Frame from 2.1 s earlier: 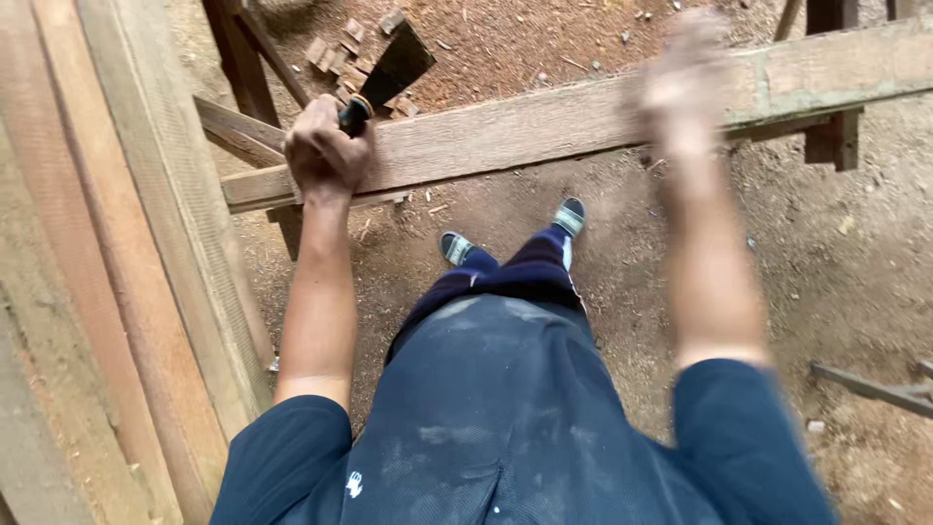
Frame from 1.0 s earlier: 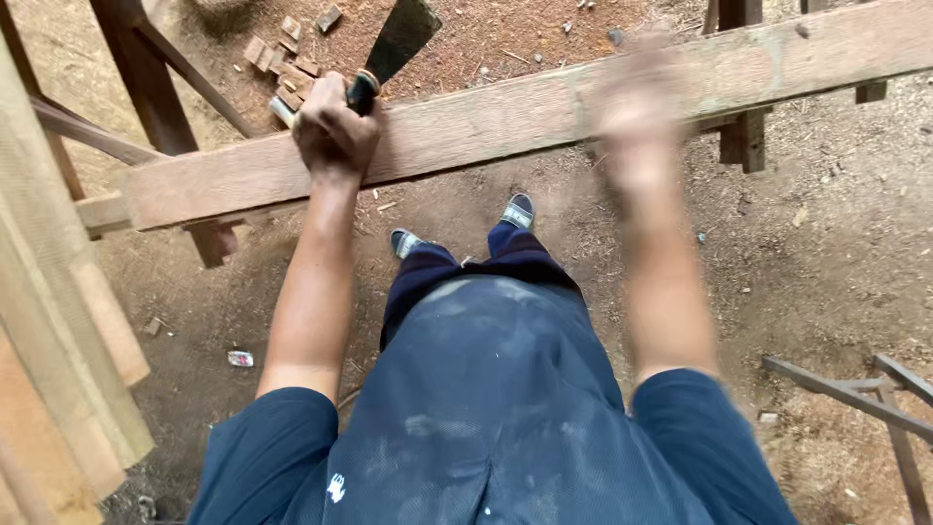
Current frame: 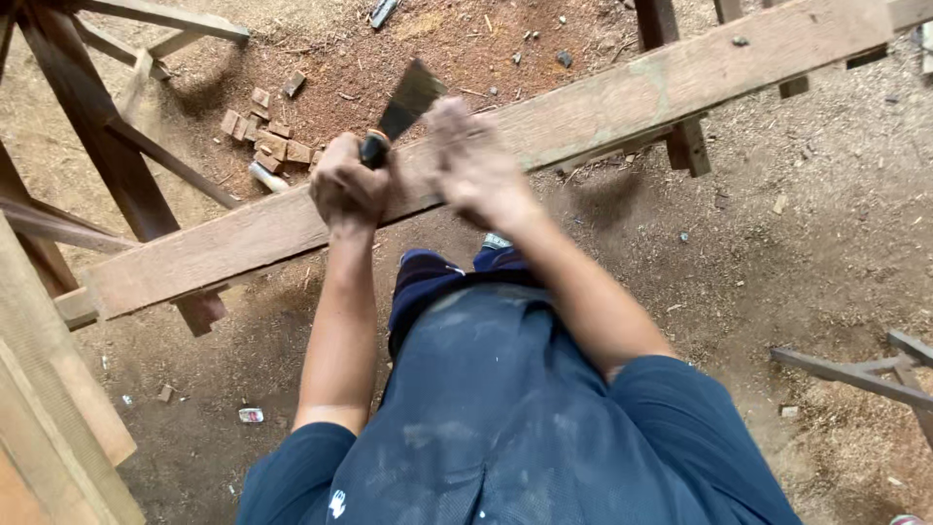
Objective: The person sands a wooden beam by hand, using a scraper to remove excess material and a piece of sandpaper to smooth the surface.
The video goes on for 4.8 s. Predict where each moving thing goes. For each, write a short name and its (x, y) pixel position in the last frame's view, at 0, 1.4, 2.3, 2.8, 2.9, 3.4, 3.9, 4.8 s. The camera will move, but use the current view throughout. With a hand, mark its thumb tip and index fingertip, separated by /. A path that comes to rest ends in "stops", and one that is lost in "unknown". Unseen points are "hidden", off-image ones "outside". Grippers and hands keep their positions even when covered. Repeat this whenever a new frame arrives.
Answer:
metal scraper with dark handle: (395, 118) (412, 133) (451, 101) (452, 108) (452, 109) (461, 112) (466, 107) (467, 107)
folded brown sandpaper: (458, 146) (660, 104) (570, 97) (553, 116) (669, 80) (700, 94) (683, 77) (595, 146)
left hand: (369, 143)/(359, 161) (394, 148)/(385, 150) (441, 124)/(425, 135) (435, 129)/(422, 145) (438, 130)/(424, 148) (438, 130)/(428, 152) (438, 125)/(429, 146) (442, 125)/(431, 142)
right hand: (463, 158)/(471, 101) (529, 125)/(542, 81) (557, 116)/(568, 81) (529, 132)/(539, 87) (594, 103)/(615, 57) (672, 97)/(708, 56) (623, 85)/(668, 33) (565, 167)/(595, 116)

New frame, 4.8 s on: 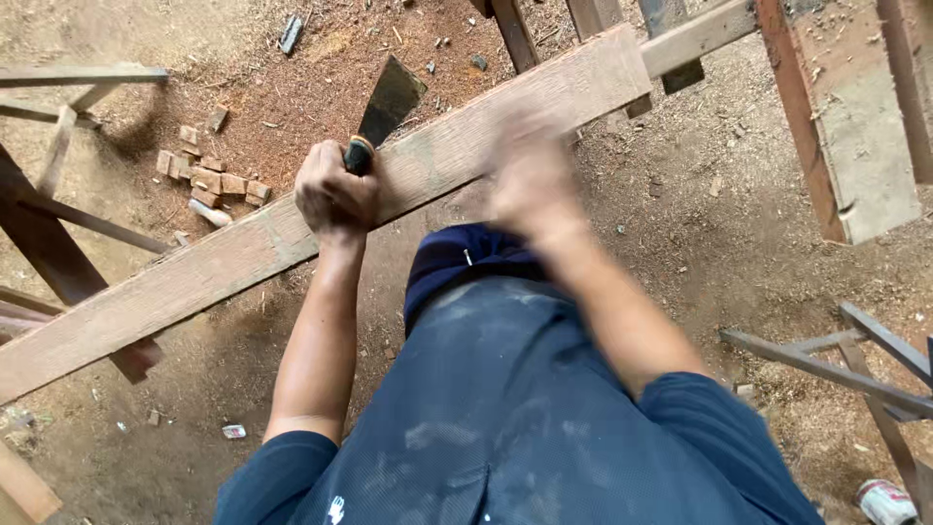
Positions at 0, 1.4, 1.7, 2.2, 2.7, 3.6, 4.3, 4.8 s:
metal scraper with dark handle: (378, 121) (372, 124) (369, 128) (376, 123) (364, 113) outside hidden hidden
folded brown sandpaper: (518, 146) (520, 119) (583, 100) (581, 103) (580, 76) (459, 151) (343, 241) (391, 219)
left hand: (353, 144)/(345, 162) (352, 147)/(343, 166) (350, 146)/(338, 167) (352, 148)/(341, 162) (352, 148)/(336, 162) (502, 192)/(448, 106) (388, 212)/(383, 175) (393, 225)/(391, 193)
right hand: (490, 171)/(513, 115) (468, 171)/(502, 105) (518, 140)/(550, 93) (527, 134)/(575, 62) (524, 114)/(573, 37) outside (489, 96)/(496, 65) (479, 106)/(505, 114)

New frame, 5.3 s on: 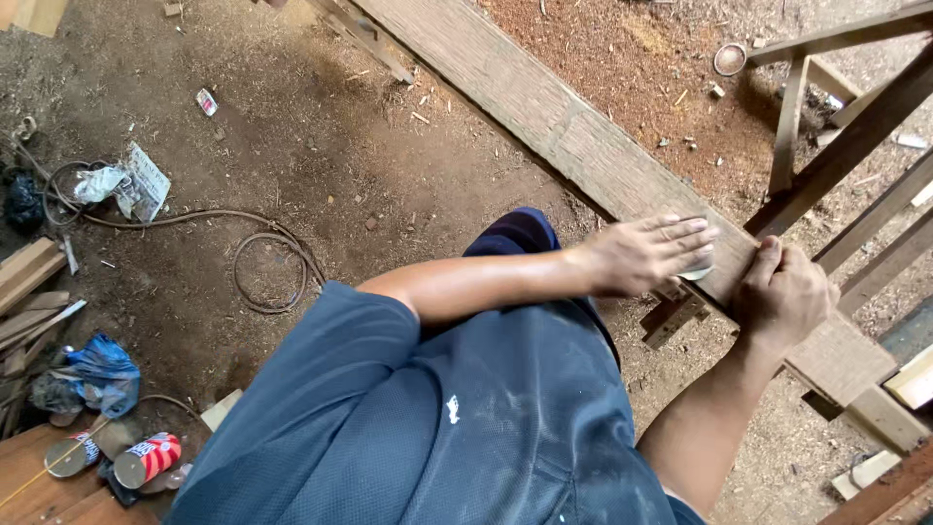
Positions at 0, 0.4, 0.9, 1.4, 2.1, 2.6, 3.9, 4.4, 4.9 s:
folded brown sandpaper: (688, 251) (477, 47) (461, 58) outside (401, 65) (399, 44) (374, 21) (423, 33) outside
left hand: (668, 253)/(704, 237) (518, 96)/(542, 77) (478, 73)/(491, 60) (410, 23)/(424, 9) (400, 44)/(419, 37) (384, 49)/(407, 44) (389, 23)/(409, 25) (412, 10)/(428, 7) outside
right hand: (773, 247)/(766, 267) (765, 247)/(764, 280) (649, 202)/(705, 164) (504, 172)/(568, 83) (424, 125)/(468, 22) (435, 128)/(474, 24) (433, 115)/(479, 15) (435, 57)/(444, 36) outside/(467, 0)

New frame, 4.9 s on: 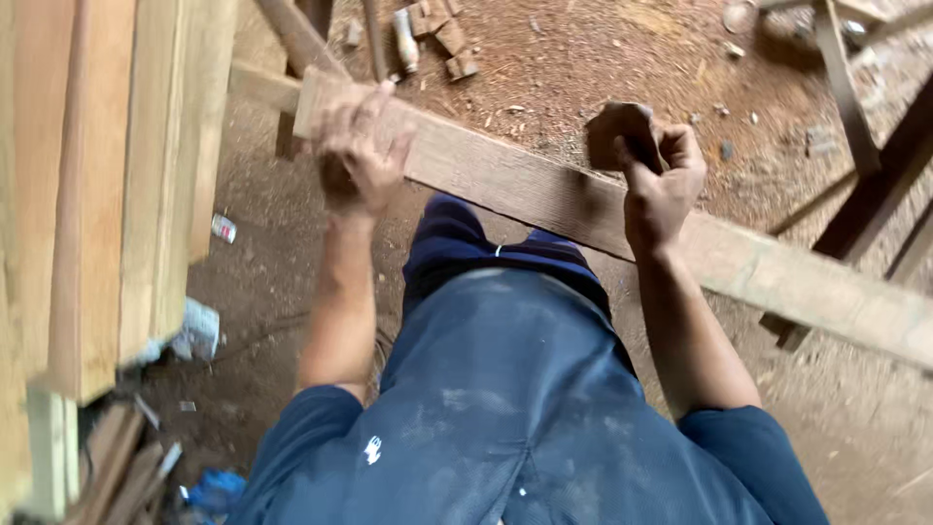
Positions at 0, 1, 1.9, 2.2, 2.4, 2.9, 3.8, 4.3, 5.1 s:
folded brown sandpaper: (624, 137) (655, 256) (555, 203) (489, 165) (574, 206) (579, 219) (595, 250) (642, 261) (848, 374)
left hand: (416, 125)/(386, 82) (413, 109)/(405, 74) (432, 129)/(439, 102) (432, 135)/(440, 115) (433, 133)/(441, 112) (435, 183)/(456, 118) (565, 269)/(619, 196) (607, 295)/(676, 221) (609, 293)/(674, 231)
right hand: (624, 137)/(645, 141) (619, 241)/(641, 217) (546, 204)/(565, 182) (498, 192)/(513, 161) (565, 223)/(584, 195) (580, 252)/(564, 200) (590, 281)/(616, 232) (656, 282)/(673, 254) (828, 363)/(798, 340)

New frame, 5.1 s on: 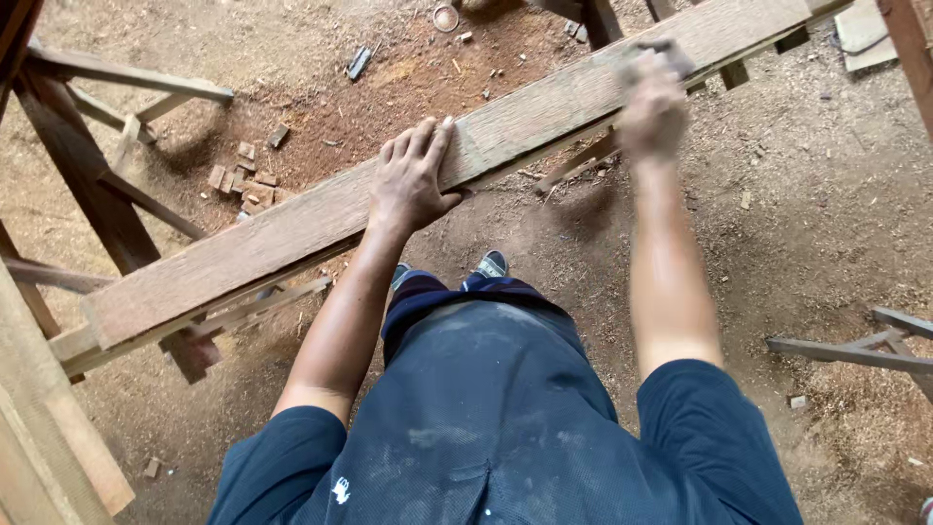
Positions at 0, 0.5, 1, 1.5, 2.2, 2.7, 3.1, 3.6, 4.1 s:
folded brown sandpaper: (653, 64) (636, 53) (625, 68) (596, 87) (665, 48) (690, 22) (676, 43) (695, 62) (606, 96)
left hand: (467, 202)/(444, 119) (464, 205)/(445, 121) (470, 203)/(447, 121) (477, 219)/(461, 135) (522, 174)/(506, 110) (552, 174)/(537, 87) (548, 172)/(540, 98) (548, 175)/(538, 89) (551, 178)/(528, 92)
right hand: (631, 74)/(606, 85) (628, 54)/(606, 65) (603, 88)/(595, 84) (610, 85)/(604, 86) (652, 64)/(648, 53) (655, 45)/(643, 45) (649, 58)/(649, 52) (691, 73)/(682, 57) (651, 93)/(629, 88)

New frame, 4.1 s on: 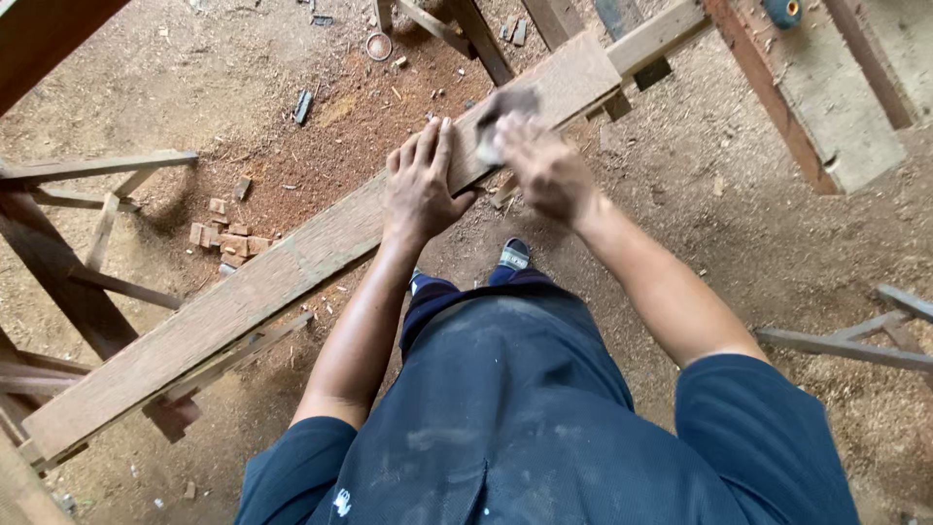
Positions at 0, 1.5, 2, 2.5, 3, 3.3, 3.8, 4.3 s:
folded brown sandpaper: (506, 120) (372, 186) (325, 242) (394, 192) (376, 217) (172, 364) (172, 370) (146, 422)
left hand: (479, 199)/(440, 122) (397, 183)/(399, 159) (352, 232)/(328, 214) (391, 201)/(403, 178) (373, 228)/(378, 206) (243, 335)/(243, 319) (204, 339)/(212, 333) (160, 395)/(177, 394)
right hand: (544, 113)/(528, 108) (484, 64)/(502, 66) (497, 64)/(509, 64) (512, 54)/(519, 53) (505, 46)/(514, 47) (506, 35)/(519, 39) (307, 285)/(270, 221) (315, 301)/(244, 244)

